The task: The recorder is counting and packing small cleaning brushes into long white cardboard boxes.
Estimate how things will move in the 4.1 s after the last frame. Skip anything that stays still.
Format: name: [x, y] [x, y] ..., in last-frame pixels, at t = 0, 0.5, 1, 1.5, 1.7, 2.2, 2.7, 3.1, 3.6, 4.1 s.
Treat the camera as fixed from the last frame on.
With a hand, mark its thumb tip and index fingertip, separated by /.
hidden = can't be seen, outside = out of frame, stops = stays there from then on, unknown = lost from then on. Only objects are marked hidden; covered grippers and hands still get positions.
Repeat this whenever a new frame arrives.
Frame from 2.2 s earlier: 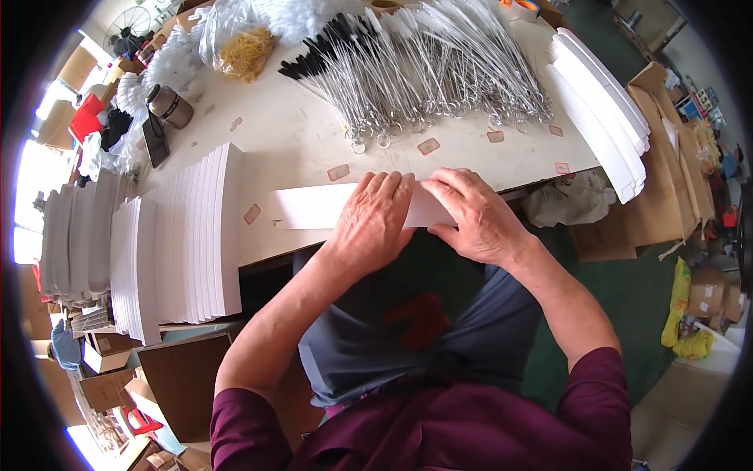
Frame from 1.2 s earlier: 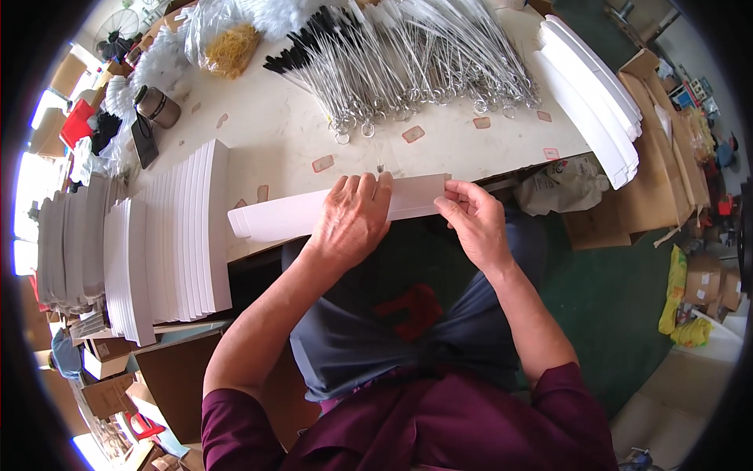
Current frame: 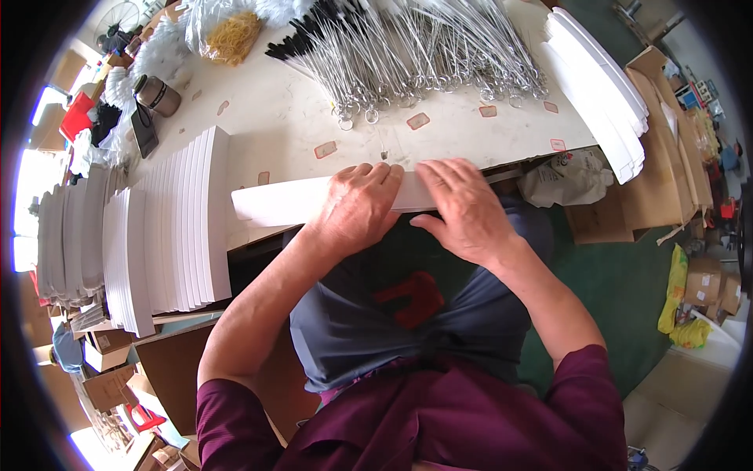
long white cardboard box: [341, 197] [359, 193] [365, 181] [361, 171] [366, 176] [373, 179] [372, 216] [346, 274] [357, 293] [352, 315]
left hand: [394, 210]/[397, 172] [364, 214]/[360, 169] [361, 208]/[350, 160] [364, 189]/[350, 154] [368, 197]/[353, 158] [359, 225]/[336, 167] [316, 259]/[303, 221] [381, 282]/[368, 242] [378, 298]/[365, 261] [389, 293]/[378, 248]
right hand: [421, 213]/[421, 167] [426, 202]/[422, 158] [422, 192]/[412, 149] [417, 177]/[408, 142] [421, 183]/[410, 149] [419, 190]/[421, 142] [462, 192]/[449, 162] [416, 242]/[407, 215] [402, 264]/[402, 243] [388, 279]/[387, 286]

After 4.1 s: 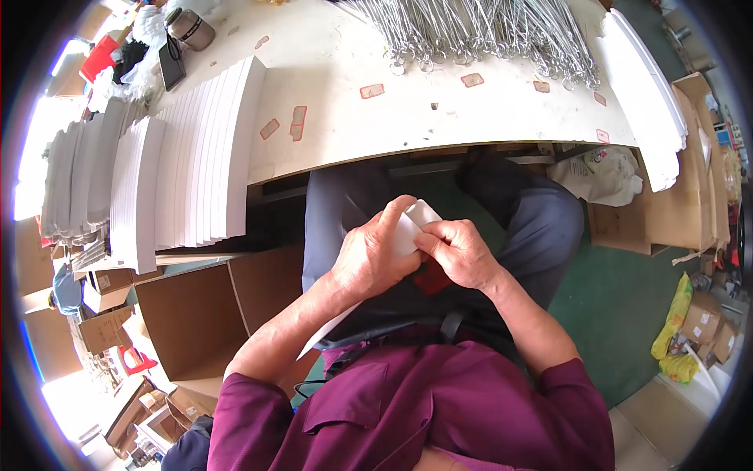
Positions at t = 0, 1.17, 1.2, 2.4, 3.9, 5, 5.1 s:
long white cardboard box: [371, 271] [370, 272] [369, 272] [348, 265] [288, 132] stops
left hand: [415, 251]/[411, 202] [414, 258]/[397, 222] [410, 259]/[395, 225] [406, 252]/[394, 216] [398, 67]/[383, 63] [336, 20]/[333, 27] [319, 14]/[317, 22]
right hand: [417, 236]/[413, 244] [417, 224]/[423, 227] [419, 222]/[424, 226] [407, 235]/[414, 207] [475, 117]/[477, 115] [391, 60]/[390, 34] [393, 59]/[393, 33]

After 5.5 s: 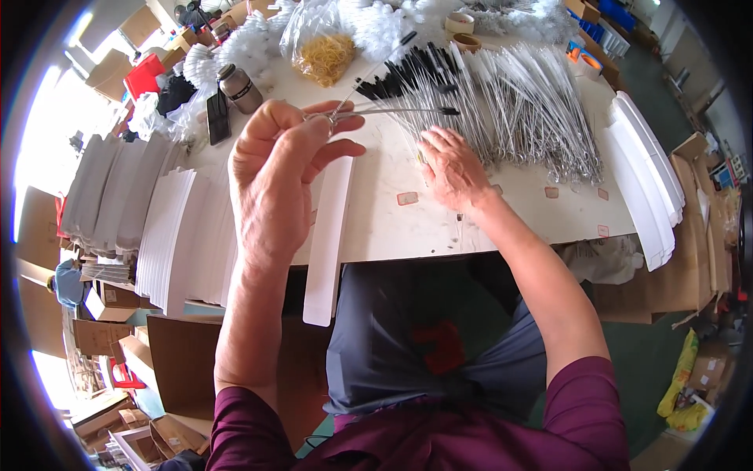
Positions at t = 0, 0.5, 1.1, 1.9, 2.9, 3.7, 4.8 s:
bunch of black-bristled wire brushes: [386, 104] [499, 208] [542, 210] [552, 186] [487, 140] [506, 133] [468, 270]
bunch of white-bristled wire brushes: hidden hidden hidden hidden [470, 72] [400, 108] [467, 274]
left hand: [312, 118]/[312, 132] [431, 253]/[429, 261] [468, 281]/[468, 291] [486, 155]/[476, 154] [456, 73]/[460, 80] [265, 37]/[296, 55] [410, 199]/[404, 199]
right hand: [425, 162]/[420, 137] [517, 174]/[481, 170] [556, 197]/[528, 195] [548, 187]/[535, 192] [485, 127]/[473, 134] [506, 131]/[490, 143] [478, 279]/[459, 287]

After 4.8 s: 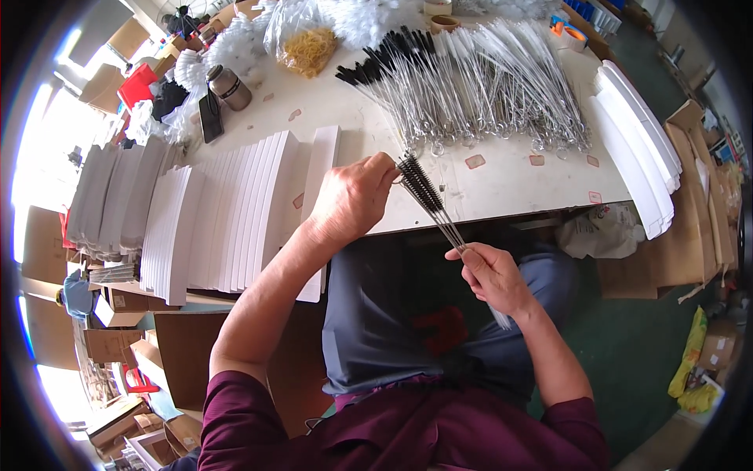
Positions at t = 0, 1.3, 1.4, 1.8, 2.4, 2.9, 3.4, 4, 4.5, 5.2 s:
long white cardboard box: [315, 200] [296, 175] [292, 173] [295, 174] [332, 213] [362, 272] [356, 320] [367, 316] [367, 319] [367, 324]
bunch of black-bristled wire brushes: [456, 241] [451, 266] [445, 277] [435, 294] [430, 275] hidden hidden hidden hidden hidden
bunch of white-bristled wire brushes: [454, 244] [455, 275] [449, 288] [440, 301] [438, 279] [434, 289] [431, 298] [444, 288] [431, 284] hidden
left hand: [392, 172]/[386, 174] [303, 171]/[321, 171] [303, 165]/[317, 160] [308, 167]/[328, 156] [359, 215]/[384, 211] [427, 335]/[430, 291] [397, 318]/[400, 286] [408, 313]/[403, 282] [413, 313]/[405, 281] [420, 318]/[413, 268]
right hand: [466, 249]/[448, 259] [466, 280]/[460, 303] [461, 292]/[457, 317] [448, 303]/[449, 326] [428, 264]/[421, 268] [445, 295]/[459, 290] [457, 268]/[474, 249] [450, 264]/[448, 268] [438, 282]/[437, 262] [442, 294]/[425, 288]

